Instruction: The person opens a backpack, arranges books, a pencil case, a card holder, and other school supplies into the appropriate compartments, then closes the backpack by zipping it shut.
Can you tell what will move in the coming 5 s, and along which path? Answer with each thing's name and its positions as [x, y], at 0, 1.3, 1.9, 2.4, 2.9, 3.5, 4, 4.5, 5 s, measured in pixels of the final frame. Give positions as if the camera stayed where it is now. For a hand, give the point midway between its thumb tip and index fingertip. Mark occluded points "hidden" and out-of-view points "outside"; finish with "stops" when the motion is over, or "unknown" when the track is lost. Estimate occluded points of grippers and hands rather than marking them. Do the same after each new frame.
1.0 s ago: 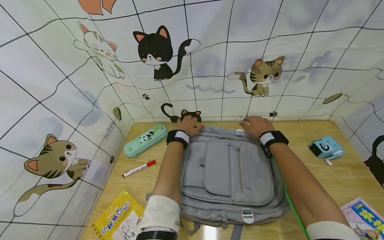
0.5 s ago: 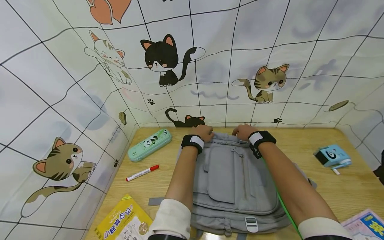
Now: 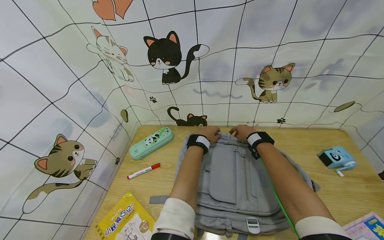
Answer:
left hand: [223, 136] [223, 138] [221, 138] [221, 138] [221, 139] [237, 138] [235, 138] [235, 138] [254, 140]
right hand: [236, 135] [237, 138] [239, 137] [241, 137] [255, 135] [253, 137] [262, 139] [274, 143] [273, 143]

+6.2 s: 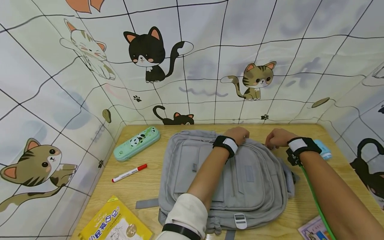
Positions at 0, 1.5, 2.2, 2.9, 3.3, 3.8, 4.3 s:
left hand: [250, 139] [249, 138] [249, 138] [236, 134] [191, 137] [181, 145] [196, 134]
right hand: [271, 146] [294, 165] [298, 177] [291, 163] [257, 142] [249, 143] [264, 154]

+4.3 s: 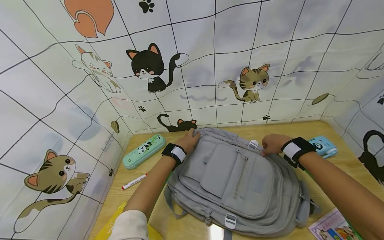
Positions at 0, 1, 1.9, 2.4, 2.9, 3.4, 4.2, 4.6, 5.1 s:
gray backpack: [235, 180] [236, 181] [233, 174] stops
left hand: [199, 138] [184, 155] [201, 131] [203, 128] [214, 133] [246, 213] [247, 231] [247, 228] [244, 228]
right hand: [266, 153] [250, 143] [273, 158] [273, 162] [273, 161] [260, 213] [260, 229] [257, 228] [257, 227]

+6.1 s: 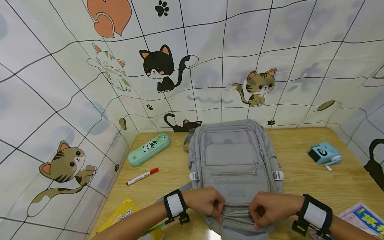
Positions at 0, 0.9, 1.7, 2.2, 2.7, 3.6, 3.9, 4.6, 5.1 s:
left hand: [221, 218] [210, 212] [197, 200] [192, 188] [191, 179] [191, 166] [191, 165] [217, 192] [227, 204]
right hand: [260, 227] [245, 226] [246, 226] [246, 227] [246, 229] [246, 230] [246, 230] [243, 223] [242, 194]

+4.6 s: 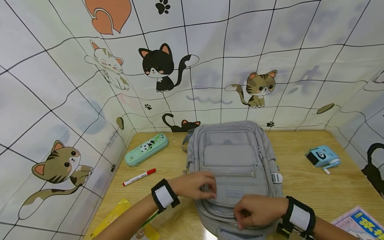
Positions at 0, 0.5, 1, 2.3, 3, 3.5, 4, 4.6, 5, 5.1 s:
pink and blue book: [356, 226] [356, 226] [356, 226] hidden hidden hidden [249, 209] [241, 182] stops
left hand: [216, 194] [226, 206] [219, 159] [220, 148] stops
right hand: [242, 226] [242, 197] [240, 165] unknown

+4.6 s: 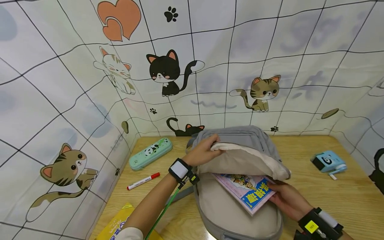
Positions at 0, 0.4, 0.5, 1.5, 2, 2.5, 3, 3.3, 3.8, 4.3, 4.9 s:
pink and blue book: [246, 187] [245, 186] [244, 186] [227, 178] [228, 178] [233, 180] stops
yellow book: [121, 224] [121, 224] [121, 224] [121, 224] [121, 224] [121, 224] [121, 224] [121, 224] [121, 224] [141, 229] [146, 223]
left hand: [224, 150] [224, 151] [225, 152] [224, 154] [223, 155] [223, 157] [223, 160] [204, 163] [142, 205] [140, 211] [142, 195]
right hand: [269, 178] [263, 181] [260, 186] [236, 181] [238, 181] [231, 176] [234, 162] [235, 163] [233, 157] stops

